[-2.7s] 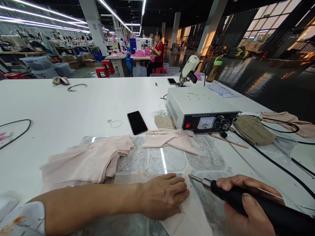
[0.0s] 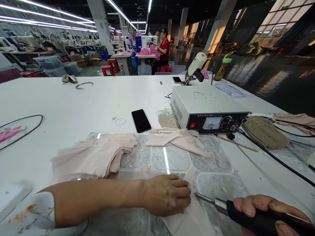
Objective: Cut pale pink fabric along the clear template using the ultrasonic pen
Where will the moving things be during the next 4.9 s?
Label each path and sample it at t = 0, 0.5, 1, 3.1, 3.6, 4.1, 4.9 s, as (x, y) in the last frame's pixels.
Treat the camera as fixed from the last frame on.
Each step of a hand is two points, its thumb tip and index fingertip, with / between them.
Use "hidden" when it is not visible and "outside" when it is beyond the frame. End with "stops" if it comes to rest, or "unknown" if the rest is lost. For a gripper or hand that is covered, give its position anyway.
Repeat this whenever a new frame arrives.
black ultrasonic cutting pen: hidden hidden (256, 219) hidden hidden (253, 215) (256, 212)

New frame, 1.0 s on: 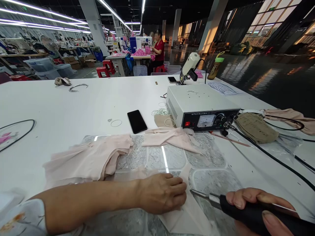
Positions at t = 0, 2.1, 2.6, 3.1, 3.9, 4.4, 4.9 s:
black ultrasonic cutting pen: (247, 212) hidden hidden (243, 208) (246, 205) (243, 200) (264, 211)
left hand: (184, 209)/(181, 197) (185, 209)/(182, 199) (183, 209)/(182, 199) (185, 208)/(182, 199) (185, 208)/(182, 199) (184, 208)/(183, 199) (182, 211)/(188, 196)

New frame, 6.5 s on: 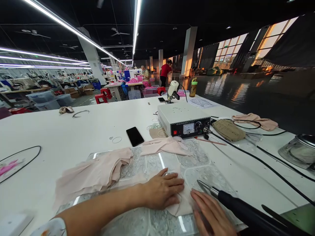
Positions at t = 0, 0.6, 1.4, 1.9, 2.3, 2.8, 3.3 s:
pale pink fabric piece: (180, 198) (173, 194) (155, 192) (150, 194) (149, 192) (147, 192) (123, 193)
left hand: (178, 202)/(184, 189) (169, 199)/(174, 188) (149, 177)/(147, 185) (139, 178)/(140, 185) (138, 177)/(139, 186) (138, 176)/(138, 184) (112, 172)/(115, 177)

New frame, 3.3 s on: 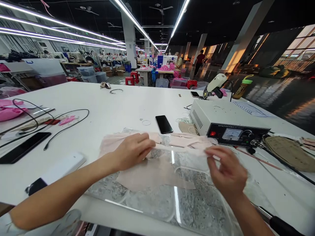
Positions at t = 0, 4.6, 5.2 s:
pale pink fabric piece: (157, 169) hidden (137, 155)
pale pink fabric piece: (190, 140) (198, 146) (199, 149)
left hand: (151, 148)/(151, 153) (196, 137)/(196, 134) (190, 150)/(191, 146)
right hand: (205, 158)/(201, 155) (215, 151)/(213, 151) (209, 157)/(212, 154)

